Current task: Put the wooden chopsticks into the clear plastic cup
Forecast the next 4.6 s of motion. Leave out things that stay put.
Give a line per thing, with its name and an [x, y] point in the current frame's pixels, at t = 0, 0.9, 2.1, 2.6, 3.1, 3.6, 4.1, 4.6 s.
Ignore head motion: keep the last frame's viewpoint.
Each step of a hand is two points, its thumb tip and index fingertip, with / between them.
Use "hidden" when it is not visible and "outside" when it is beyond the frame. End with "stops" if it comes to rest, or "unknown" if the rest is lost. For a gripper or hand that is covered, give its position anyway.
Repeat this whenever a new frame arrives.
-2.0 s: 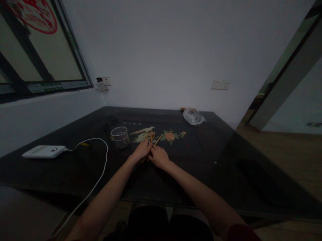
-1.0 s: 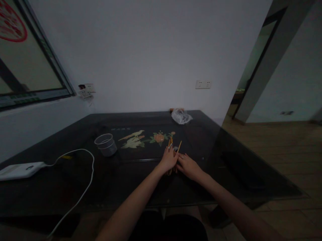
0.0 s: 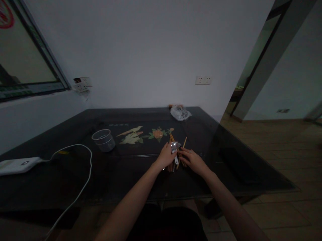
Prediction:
clear plastic cup: [104, 141] [104, 141] [104, 141] [103, 140] [129, 132] [159, 134] [157, 138] [158, 141]
metal spoon: [172, 151] [171, 151] [157, 160] stops
left hand: [176, 152]/[177, 142] [175, 146]/[174, 139] [89, 144]/[90, 141] [96, 141]/[100, 140] [125, 136]/[128, 131] [156, 141]/[153, 134] [157, 146]/[152, 138] [157, 148]/[152, 140]
right hand: [180, 158]/[177, 152] [184, 153]/[181, 152] [112, 151]/[117, 139] [104, 152]/[110, 136] [132, 142]/[133, 130] [164, 141]/[163, 132] [163, 145]/[162, 138] [165, 144]/[162, 140]

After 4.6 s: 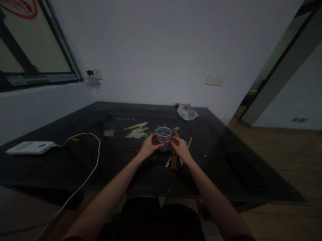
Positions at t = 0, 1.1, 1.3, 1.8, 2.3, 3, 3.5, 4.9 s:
left hand: [163, 145]/[159, 137] [164, 149]/[161, 138] [164, 148]/[160, 138] [163, 148]/[160, 134] [162, 147]/[159, 132] [177, 167]/[182, 166] [177, 163]/[182, 161] [178, 167]/[184, 161]
right hand: [171, 142]/[168, 138] [173, 142]/[170, 141] [173, 142]/[170, 141] [171, 143]/[168, 140] [173, 142]/[170, 138] [189, 136]/[188, 136] [188, 145]/[191, 146] [184, 150]/[185, 151]

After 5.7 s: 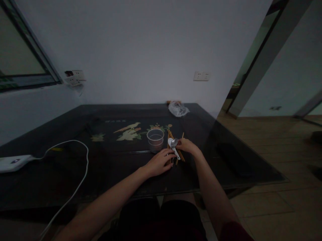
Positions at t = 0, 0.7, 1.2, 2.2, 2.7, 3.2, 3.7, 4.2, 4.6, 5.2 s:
pair of wooden chopsticks: [177, 148] [177, 142] [180, 133] [168, 130] [164, 135] [167, 135] [168, 135] [165, 136] stops
left hand: [172, 165]/[178, 158] [173, 164]/[178, 157] [172, 163]/[178, 157] [167, 154]/[166, 156] [166, 157]/[166, 158] [165, 155]/[166, 155] [165, 153]/[166, 150] [164, 152]/[165, 151] [157, 145]/[159, 147] [159, 146]/[146, 127]
right hand: [175, 147]/[177, 147] [178, 143]/[180, 144] [180, 137]/[181, 138] [165, 149]/[164, 147] [163, 154]/[163, 153] [164, 147]/[161, 146] [164, 145]/[162, 143] [163, 145]/[161, 143] [162, 146]/[161, 144] [163, 144]/[164, 145]

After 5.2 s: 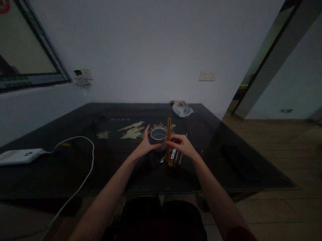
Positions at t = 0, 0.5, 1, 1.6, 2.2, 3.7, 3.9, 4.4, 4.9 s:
pair of wooden chopsticks: [169, 137] [171, 132] [188, 107] [159, 124] stops
metal spoon: [164, 159] [164, 159] [164, 159] [164, 159] [164, 159] [164, 159] [164, 159] [164, 159] [174, 147]
left hand: [162, 145]/[149, 126] [162, 149]/[157, 135] [162, 148]/[157, 135] [162, 148]/[158, 135] [161, 149]/[158, 135] [162, 148]/[157, 131] [160, 142]/[152, 127] [149, 139]/[153, 138] [169, 156]/[169, 154]
right hand: [166, 143]/[167, 144] [168, 138]/[170, 140] [180, 111]/[179, 114] [157, 127]/[159, 128] [158, 127]/[160, 129] [182, 130]/[181, 129] [185, 129]/[184, 130] [184, 133]/[183, 135] [181, 137]/[180, 139]

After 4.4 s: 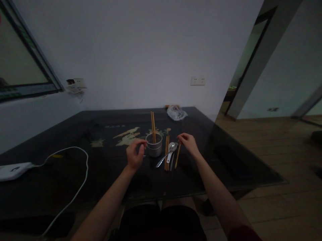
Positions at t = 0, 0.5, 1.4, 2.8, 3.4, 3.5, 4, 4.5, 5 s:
metal spoon: [167, 154] [169, 151] [171, 152] [184, 152] stops
left hand: [144, 145]/[147, 143] [165, 161]/[165, 158] [162, 162]/[160, 161] [176, 178]/[183, 173] [175, 179]/[183, 174] [176, 179]/[183, 174] [177, 174]/[182, 170] [186, 149]/[184, 147] [182, 149]/[179, 148]
right hand: [178, 136]/[177, 138] [175, 141]/[175, 143] [177, 145]/[179, 147] [187, 141]/[189, 144] [187, 144]/[188, 144] [187, 144]/[188, 144] [188, 142]/[189, 143] stops

